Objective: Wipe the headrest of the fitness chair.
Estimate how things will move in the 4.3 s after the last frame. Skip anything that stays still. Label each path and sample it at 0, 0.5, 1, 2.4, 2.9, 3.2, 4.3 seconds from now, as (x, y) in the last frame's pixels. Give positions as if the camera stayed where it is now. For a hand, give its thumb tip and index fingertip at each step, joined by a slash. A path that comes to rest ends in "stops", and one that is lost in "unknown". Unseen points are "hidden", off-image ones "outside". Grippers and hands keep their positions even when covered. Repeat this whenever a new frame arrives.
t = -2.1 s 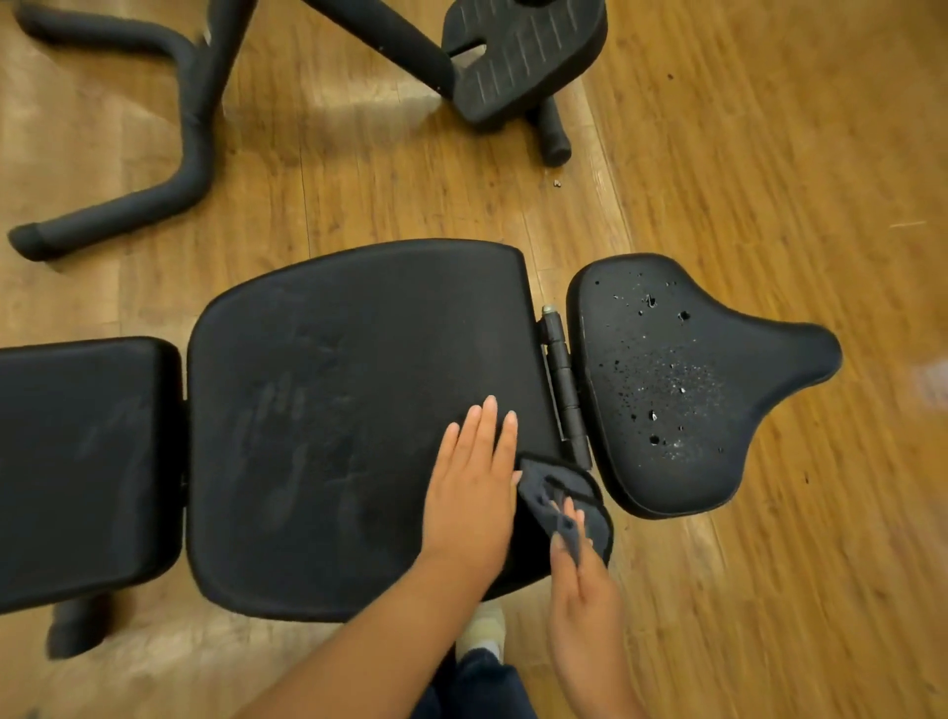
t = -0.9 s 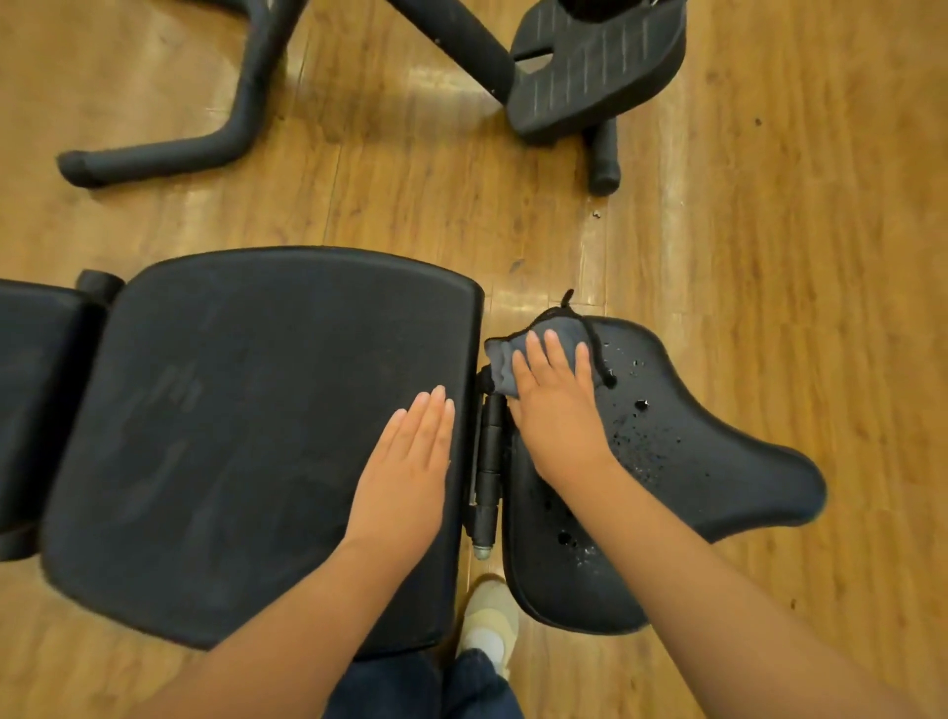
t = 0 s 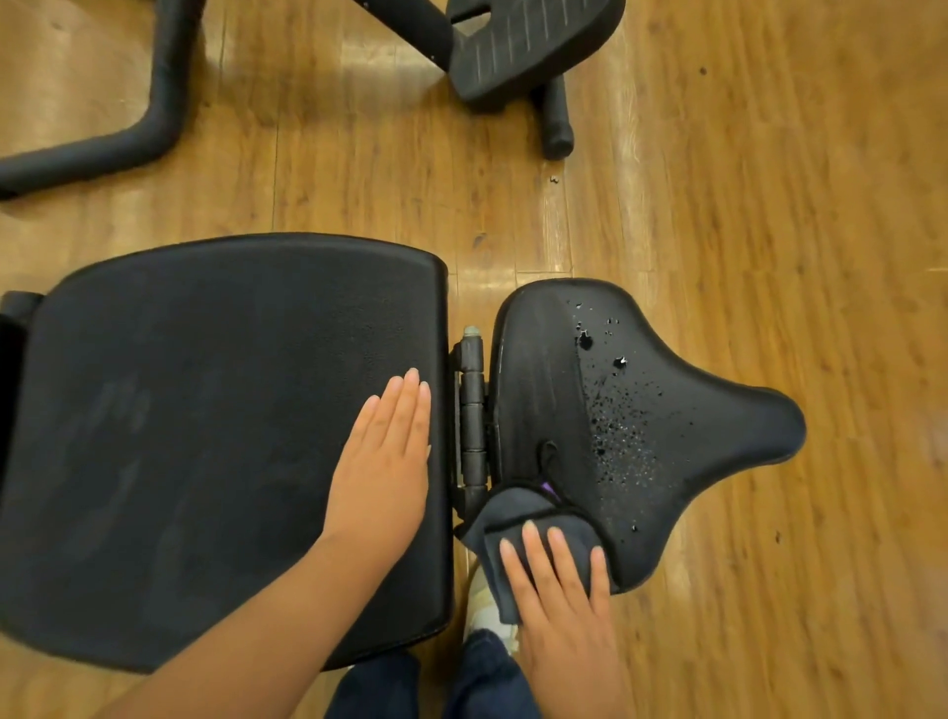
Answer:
gray towel with black trim: (530, 537) (523, 425) (528, 394) (546, 434) (546, 285) (519, 309) (577, 292)
right hand: (530, 601)/(517, 526) (515, 453)/(506, 385) (546, 435)/(521, 374) (555, 484)/(540, 422) (566, 304)/(545, 293) (527, 345)/(500, 308) (595, 315)/(575, 276)

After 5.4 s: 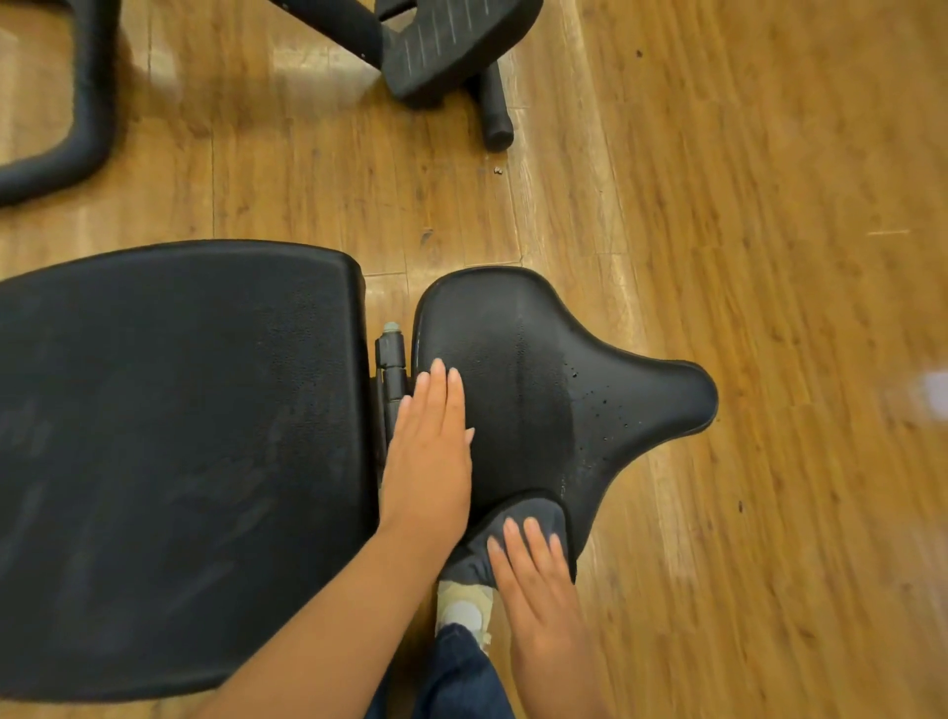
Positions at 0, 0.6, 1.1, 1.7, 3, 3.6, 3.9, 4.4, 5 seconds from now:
gray towel with black trim: (512, 537) (527, 393) (489, 271) (544, 505) (535, 305) (552, 509) (562, 499) (654, 355) (624, 340)
left hand: (467, 420)/(449, 359) (459, 437)/(445, 373) (461, 434)/(444, 372) (464, 434)/(446, 371) (459, 436)/(443, 375) stops
right hand: (517, 570)/(501, 520) (533, 427)/(523, 385) (529, 285)/(511, 264) (570, 559)/(540, 496) (575, 326)/(555, 300) (569, 570)/(552, 497) (580, 549)/(566, 478) (671, 393)/(663, 348) (623, 322)/(621, 346)

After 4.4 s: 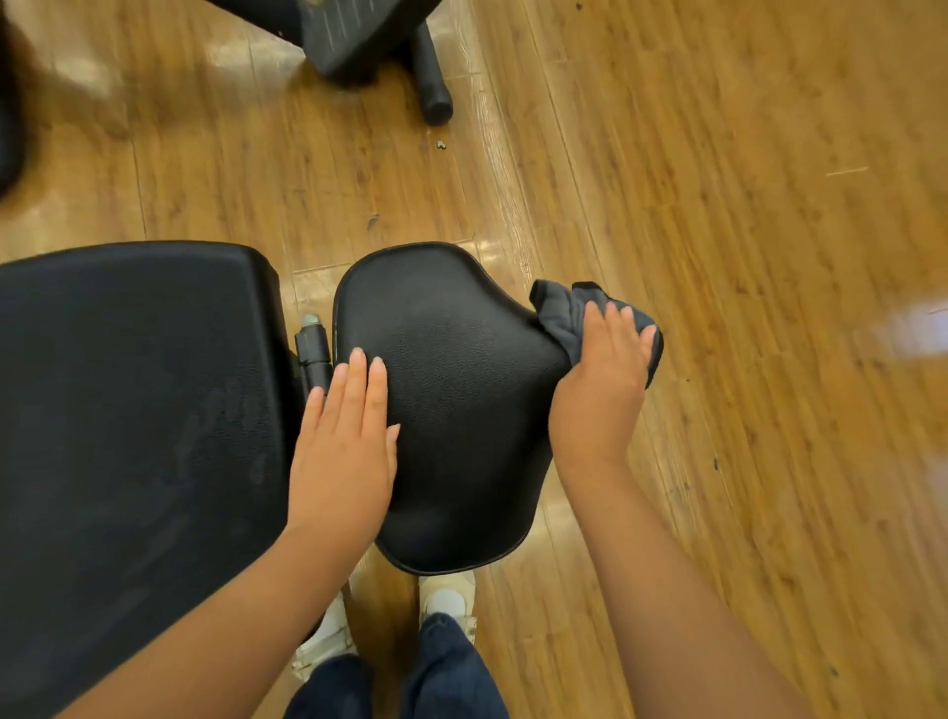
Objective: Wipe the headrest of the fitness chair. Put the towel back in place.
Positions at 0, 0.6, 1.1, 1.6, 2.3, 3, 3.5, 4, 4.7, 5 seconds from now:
gray towel with black trim: (587, 320) (556, 308) (441, 235) (510, 306) (609, 360) (517, 478) (449, 518) (366, 567) hidden hidden
right hand: (606, 358)/(596, 312) (552, 289)/(555, 315) (446, 231)/(440, 241) (532, 345)/(504, 291) (592, 423)/(609, 356) (486, 552)/(510, 478) unknown

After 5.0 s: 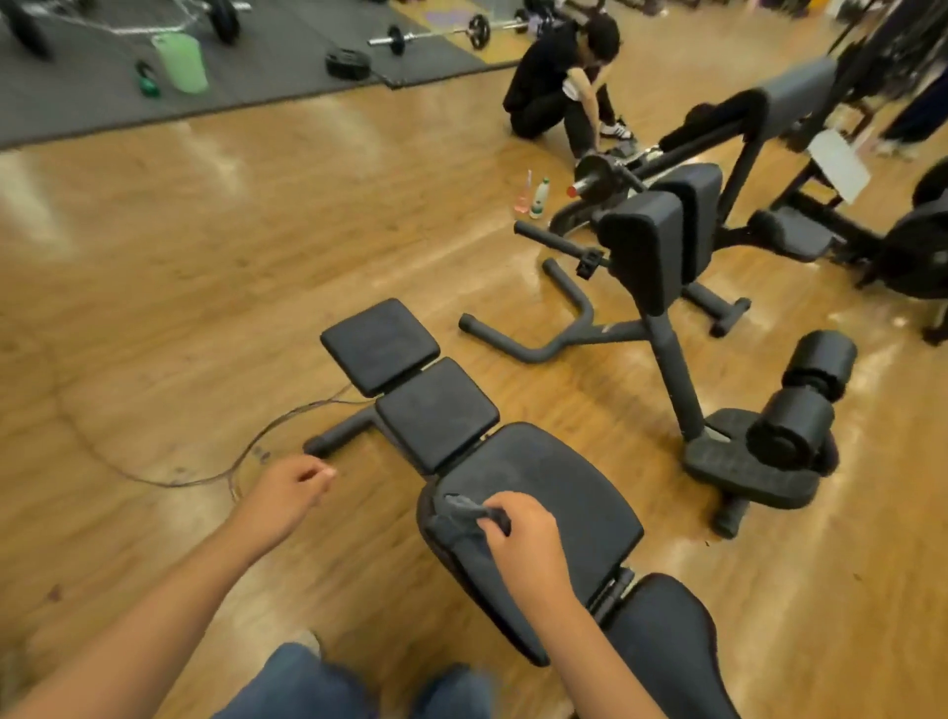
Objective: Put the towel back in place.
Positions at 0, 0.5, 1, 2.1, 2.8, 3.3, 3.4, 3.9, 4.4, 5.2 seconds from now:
gray towel with black trim: (461, 517) (241, 391) (208, 220) (274, 89) (434, 72) (522, 87) (532, 105) (564, 150) (562, 212) (546, 244)
left hand: (332, 474)/(333, 494) (73, 340)/(91, 353) (76, 191)/(87, 199) (253, 79)/(269, 79) (444, 77)/(441, 89) (527, 97)/(528, 97) (540, 102)/(542, 105) (578, 119)/(581, 136) (578, 198)/(578, 207) (559, 234)/(560, 235)
right hand: (483, 512)/(485, 529) (261, 381)/(259, 378) (223, 211)/(228, 215) (284, 96)/(279, 85) (441, 76)/(441, 67) (523, 76)/(540, 76) (541, 107)/(552, 121) (561, 172)/(563, 183) (554, 229)/(556, 227) (537, 260)/(537, 257)

